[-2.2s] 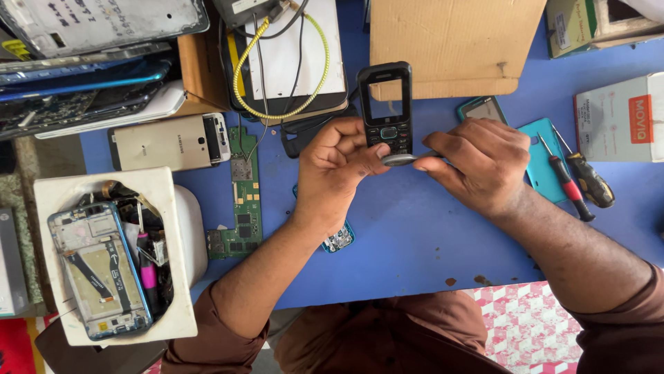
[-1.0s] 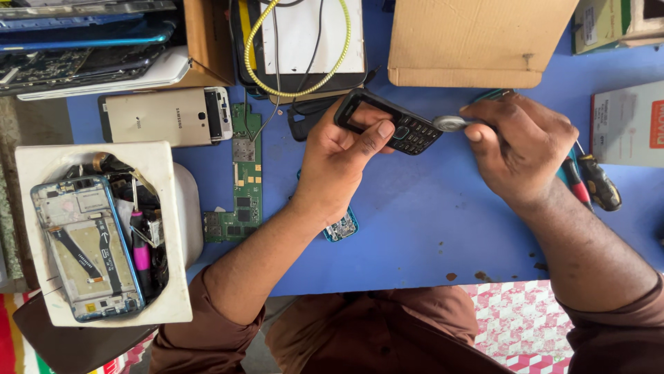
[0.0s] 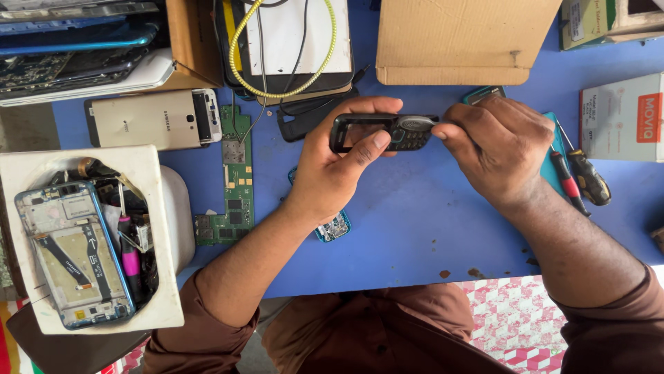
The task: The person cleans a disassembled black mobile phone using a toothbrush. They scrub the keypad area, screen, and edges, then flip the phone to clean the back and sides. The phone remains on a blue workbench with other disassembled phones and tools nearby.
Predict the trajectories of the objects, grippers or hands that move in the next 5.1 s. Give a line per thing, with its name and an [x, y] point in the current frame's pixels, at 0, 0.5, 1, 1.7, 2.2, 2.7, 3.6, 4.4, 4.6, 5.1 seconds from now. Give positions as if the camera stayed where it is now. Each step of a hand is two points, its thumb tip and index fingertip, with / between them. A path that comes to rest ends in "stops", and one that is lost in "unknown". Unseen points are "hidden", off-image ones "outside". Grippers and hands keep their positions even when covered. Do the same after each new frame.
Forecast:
black keypad phone housing: [382, 132] [378, 132] [373, 131] [375, 133] [377, 131] [376, 131] [372, 131] stops
grey toothbrush: [448, 123] [429, 143] [442, 139] [472, 122] [483, 124] [482, 124] [426, 154] [441, 130] [443, 128] [422, 151]
left hand: [384, 136]/[390, 105] [375, 130]/[385, 104] [365, 131]/[376, 107] [367, 130]/[378, 112] [360, 128]/[371, 111] [360, 125]/[370, 108] [366, 126]/[366, 107] [360, 125]/[366, 104] stops
right hand: [425, 129]/[452, 117] [416, 141]/[445, 133] [418, 143]/[446, 131] [454, 121]/[464, 126] [468, 121]/[471, 130] [467, 121]/[471, 126] [420, 148]/[445, 137] [418, 138]/[444, 131] [414, 140]/[443, 132] [415, 147]/[441, 132]

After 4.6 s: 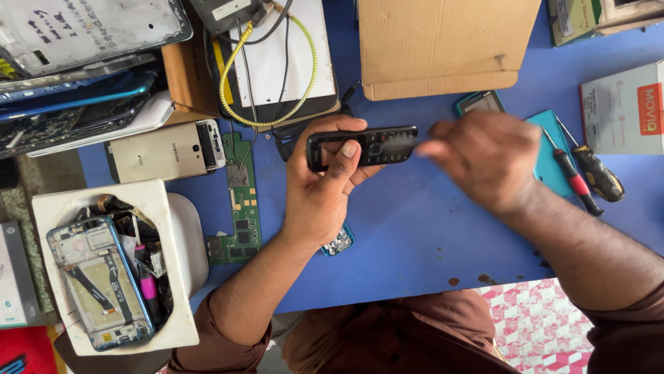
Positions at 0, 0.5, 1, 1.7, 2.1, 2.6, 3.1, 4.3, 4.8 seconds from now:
black keypad phone housing: [362, 148] [360, 148] [359, 150] [367, 142] [355, 122] [323, 124] [303, 115] [314, 109] [319, 113]
grey toothbrush: [434, 140] [416, 163] [435, 146] [441, 147] [446, 153] [457, 137] [448, 141] [432, 150] [429, 161]
left hand: [351, 146]/[356, 126] [351, 144]/[354, 128] [354, 146]/[354, 127] [365, 140]/[358, 122] [386, 100]/[381, 91] [315, 76]/[314, 76] [293, 110]/[287, 105] [325, 87]/[314, 84] [331, 85]/[317, 81]
right hand: [406, 154]/[434, 143] [408, 160]/[433, 144] [412, 153]/[438, 139] [418, 149]/[449, 138] [430, 166]/[465, 152] [445, 152]/[473, 146] [435, 164]/[464, 151] [425, 163]/[459, 156] [423, 167]/[456, 162]

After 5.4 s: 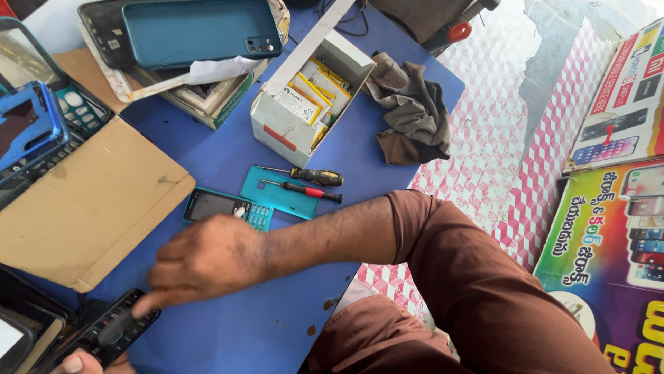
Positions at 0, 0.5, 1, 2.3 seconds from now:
black keypad phone housing: [95, 339] [88, 350] outside [153, 352]
grey toothbrush: [147, 299] [142, 322] [152, 313] [183, 293]
left hand: [102, 309]/[95, 314] [110, 292]/[101, 297] outside [167, 346]/[137, 346]
right hand: [153, 317]/[184, 280] [141, 331]/[168, 292] [152, 332]/[176, 301] [171, 310]/[178, 290]

